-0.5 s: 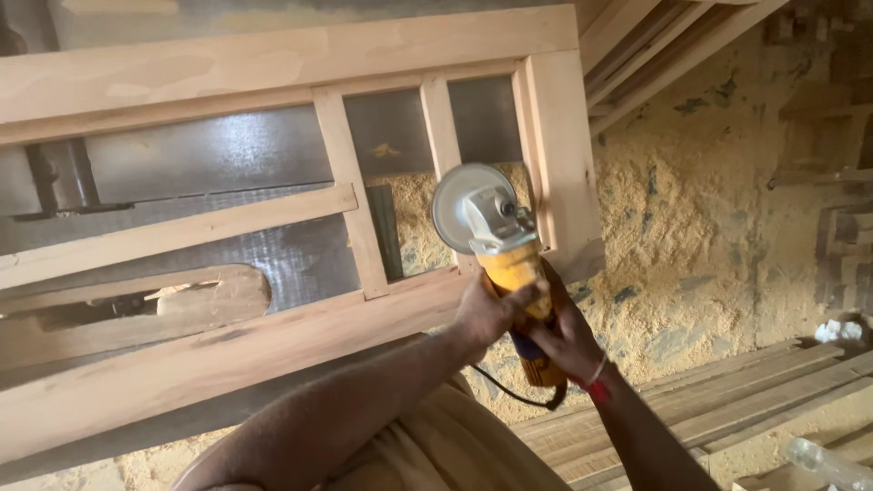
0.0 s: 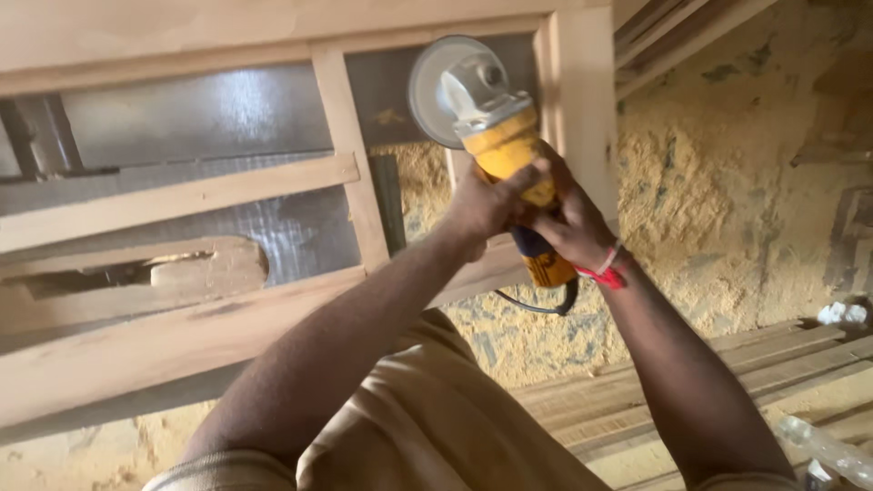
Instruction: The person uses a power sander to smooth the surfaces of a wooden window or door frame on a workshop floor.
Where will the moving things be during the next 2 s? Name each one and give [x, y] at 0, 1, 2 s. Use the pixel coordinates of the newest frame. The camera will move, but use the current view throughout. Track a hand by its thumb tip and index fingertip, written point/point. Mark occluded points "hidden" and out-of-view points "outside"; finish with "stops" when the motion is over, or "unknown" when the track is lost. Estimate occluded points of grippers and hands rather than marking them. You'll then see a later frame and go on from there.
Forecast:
yellow angle grinder sander: [502, 150] [545, 213] [529, 264]
left hand: [537, 171]/[521, 165] [582, 231]/[557, 215] [559, 295]/[543, 264]
right hand: [521, 215]/[531, 145] [555, 266]/[565, 202] [537, 315]/[544, 263]

